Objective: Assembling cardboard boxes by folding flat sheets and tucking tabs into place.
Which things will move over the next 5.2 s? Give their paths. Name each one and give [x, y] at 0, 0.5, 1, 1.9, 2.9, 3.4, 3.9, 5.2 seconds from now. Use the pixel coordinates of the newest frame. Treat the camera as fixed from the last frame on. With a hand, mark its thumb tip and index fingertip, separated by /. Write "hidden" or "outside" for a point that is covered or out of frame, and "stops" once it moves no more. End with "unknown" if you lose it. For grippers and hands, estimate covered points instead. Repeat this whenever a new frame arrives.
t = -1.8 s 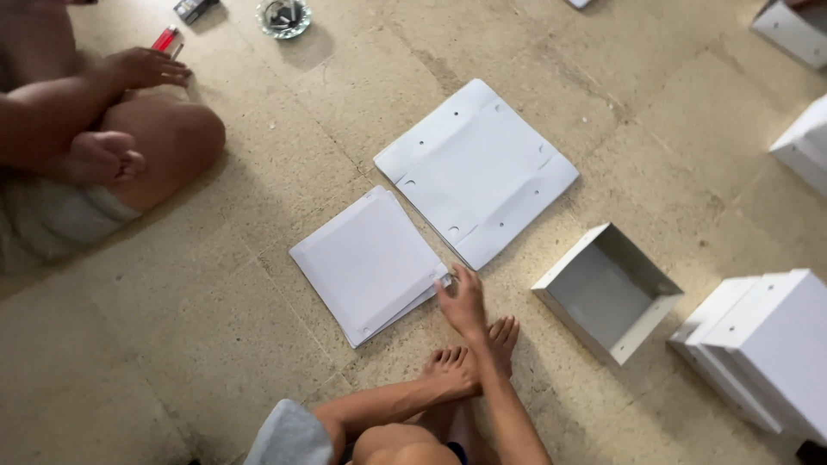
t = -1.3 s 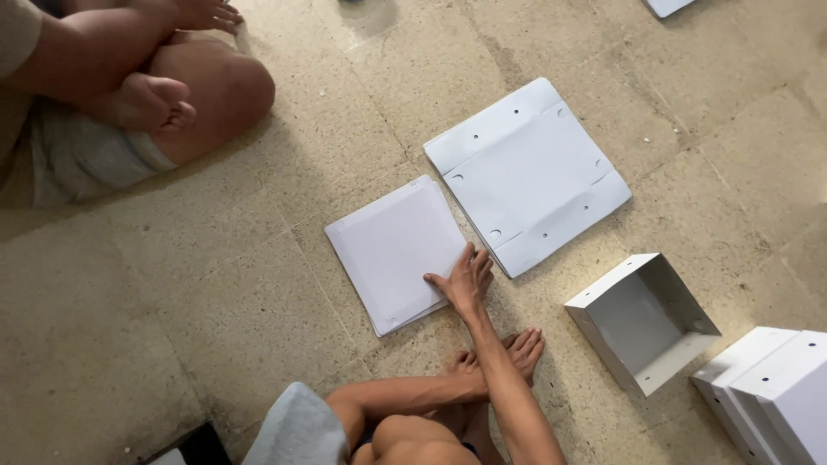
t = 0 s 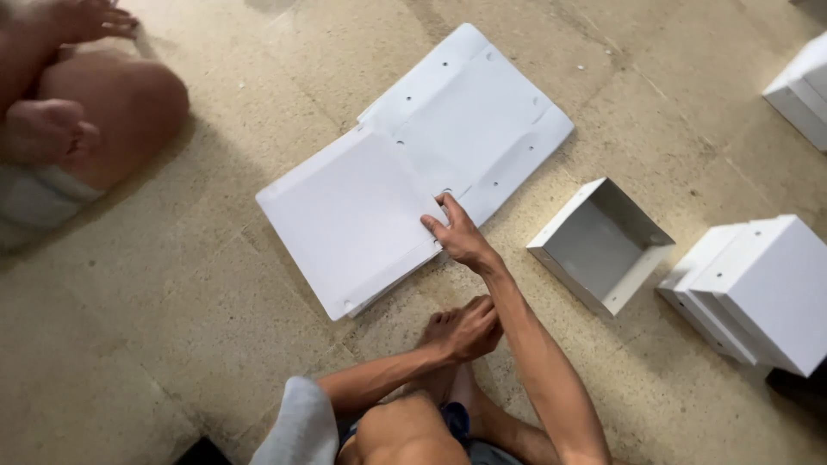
shallow white and grey cardboard lid sheet: [351, 220] [491, 198] [536, 234] [565, 320] [570, 337] [549, 324] [560, 330] [555, 320]
deep open cardboard box with grey interior: [601, 245] [601, 245] [606, 249] [636, 214] stops
left hand: [499, 322]/[503, 314] [452, 254]/[494, 216] [490, 242]/[494, 247] [532, 293]/[520, 276] [551, 296]/[569, 261] [608, 317]/[625, 314] [629, 319]/[629, 318] [611, 327]/[613, 323]
right hand: [426, 220]/[431, 211] [546, 242]/[546, 232] [576, 293]/[594, 290] [635, 327]/[630, 319] [615, 344]/[622, 344] [623, 334]/[618, 330] [628, 338]/[621, 334] [628, 327]/[620, 324]

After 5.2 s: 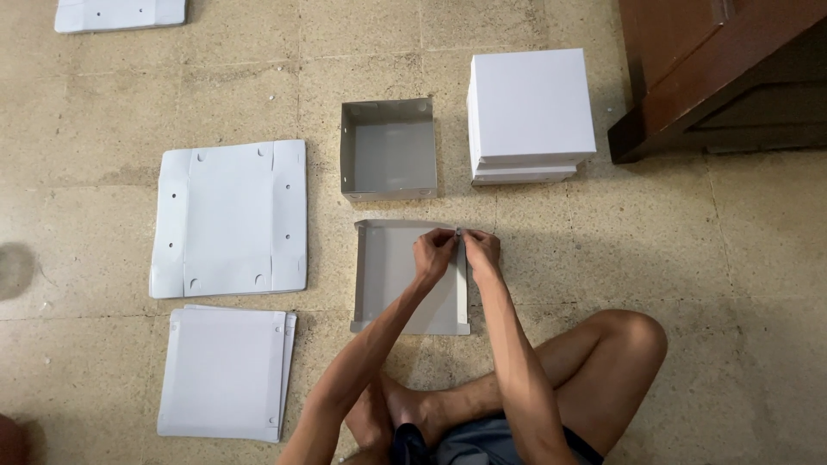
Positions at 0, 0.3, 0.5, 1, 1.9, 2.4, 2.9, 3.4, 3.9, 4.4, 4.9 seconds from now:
left hand: [457, 240]/[457, 235] [457, 239]/[458, 234] [456, 239]/[459, 234] [457, 239]/[460, 233] [448, 249]/[453, 243] [446, 249]/[442, 244] [442, 250]/[440, 243] [428, 258]/[425, 244] [459, 345]/[447, 333] [454, 345]/[454, 343] [455, 339]/[450, 339]
right hand: [464, 230]/[461, 232] [465, 232]/[461, 233] [467, 234]/[461, 232] [464, 246]/[457, 235] [454, 238]/[461, 245] [450, 240]/[457, 248] [451, 238]/[456, 250] [458, 287]/[468, 297] [467, 320]/[469, 333] stops

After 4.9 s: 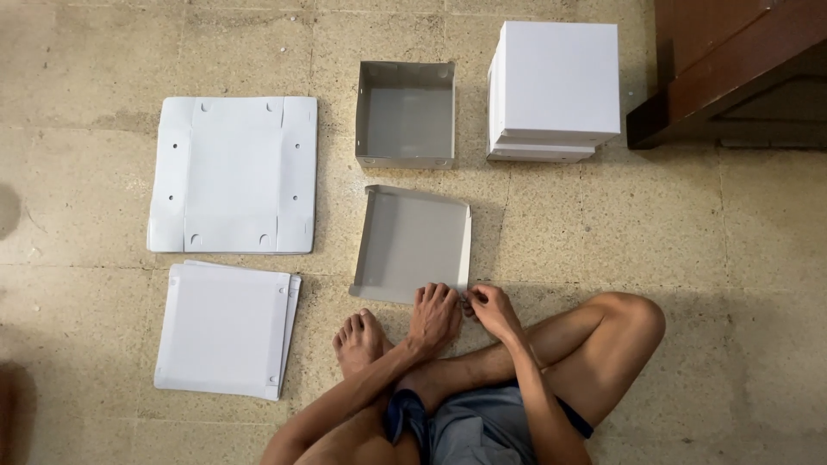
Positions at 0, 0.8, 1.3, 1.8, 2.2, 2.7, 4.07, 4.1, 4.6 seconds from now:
shallow white and grey cardboard lid sheet: [412, 247] [405, 239] [404, 235] [398, 242] [396, 241] [393, 242] [388, 239] stops
left hand: [455, 306]/[450, 306] [451, 291]/[449, 287] [448, 287]/[447, 285] [448, 288]/[447, 285] [444, 287]/[444, 282] [442, 290]/[441, 283] [438, 284]/[441, 272] [439, 284]/[441, 272] [435, 287]/[434, 276]
right hand: [469, 293]/[464, 301] [461, 286]/[456, 290] [459, 284]/[454, 286] [458, 282]/[451, 285] [453, 282]/[448, 285] [448, 282]/[445, 286] [445, 281]/[442, 282] [445, 281]/[442, 282] [439, 276]/[445, 286]

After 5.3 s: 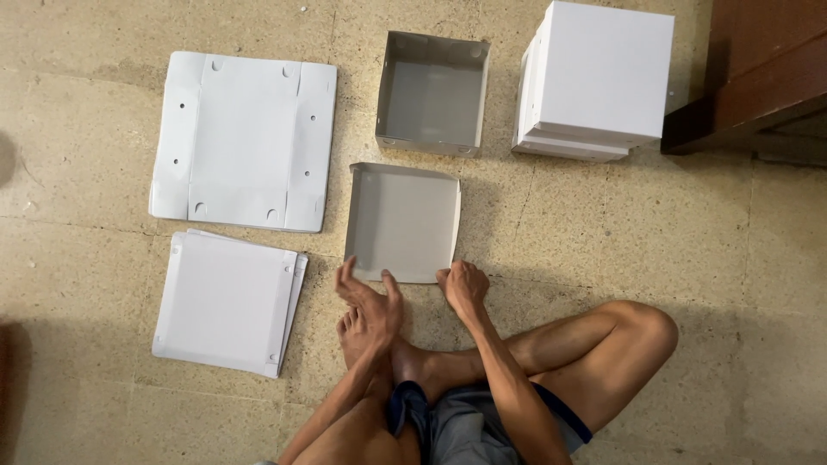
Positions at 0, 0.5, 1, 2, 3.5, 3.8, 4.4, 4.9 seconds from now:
shallow white and grey cardboard lid sheet: [403, 223] [421, 222] [436, 233] [417, 232] [431, 217] [426, 213] [418, 210] [413, 208]
left hand: [387, 270]/[355, 256] [373, 249]/[340, 240] [388, 191]/[392, 176] [485, 212]/[480, 213] [469, 279]/[464, 268] [462, 273]/[460, 273] [454, 266]/[453, 269] [451, 263]/[453, 261]
right hand: [442, 274]/[451, 284] [434, 290]/[441, 308] [499, 236]/[507, 236] [496, 226]/[491, 228] [472, 259]/[472, 264] [467, 259]/[467, 264] [462, 260]/[460, 266] [462, 259]/[458, 264]

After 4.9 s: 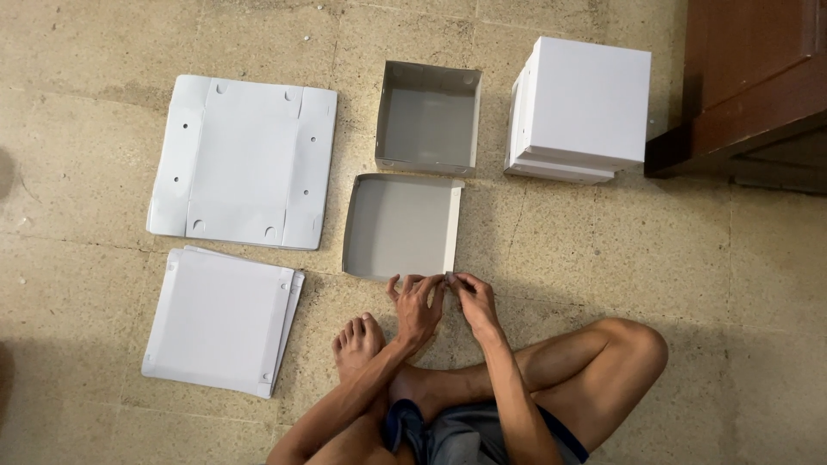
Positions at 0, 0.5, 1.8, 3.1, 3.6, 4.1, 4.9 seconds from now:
shallow white and grey cardboard lid sheet: [402, 227] [397, 221] [390, 221] [406, 234] [413, 242] [412, 253] [414, 250]
left hand: [440, 281]/[442, 279] [433, 276]/[435, 273] [429, 274]/[430, 271] [404, 322]/[392, 306] [358, 279]/[355, 275] [368, 295]/[356, 308] [367, 303]/[362, 281]
right hand: [450, 278]/[446, 283] [443, 275]/[439, 276] [439, 272]/[430, 274] [446, 283]/[449, 292] [449, 293]/[454, 309] [455, 300]/[461, 315] [450, 306]/[460, 291]

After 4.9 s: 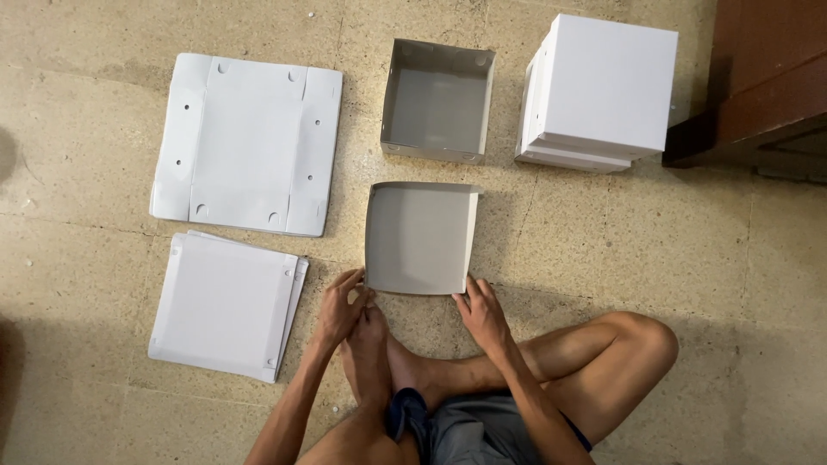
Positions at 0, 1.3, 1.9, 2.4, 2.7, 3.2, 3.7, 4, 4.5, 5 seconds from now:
left hand: [371, 292]/[366, 269] [367, 287]/[365, 281] [468, 194]/[483, 179] [463, 183]/[467, 180] [464, 178]/[468, 180] [463, 194]/[464, 187] [461, 193]/[463, 196] [460, 200]/[463, 199] stops
right hand: [455, 296]/[466, 280] [452, 296]/[459, 284] [475, 200]/[476, 202] [475, 202]/[470, 206] [472, 205]/[469, 210] [472, 203]/[468, 206] [473, 195]/[468, 196] stops

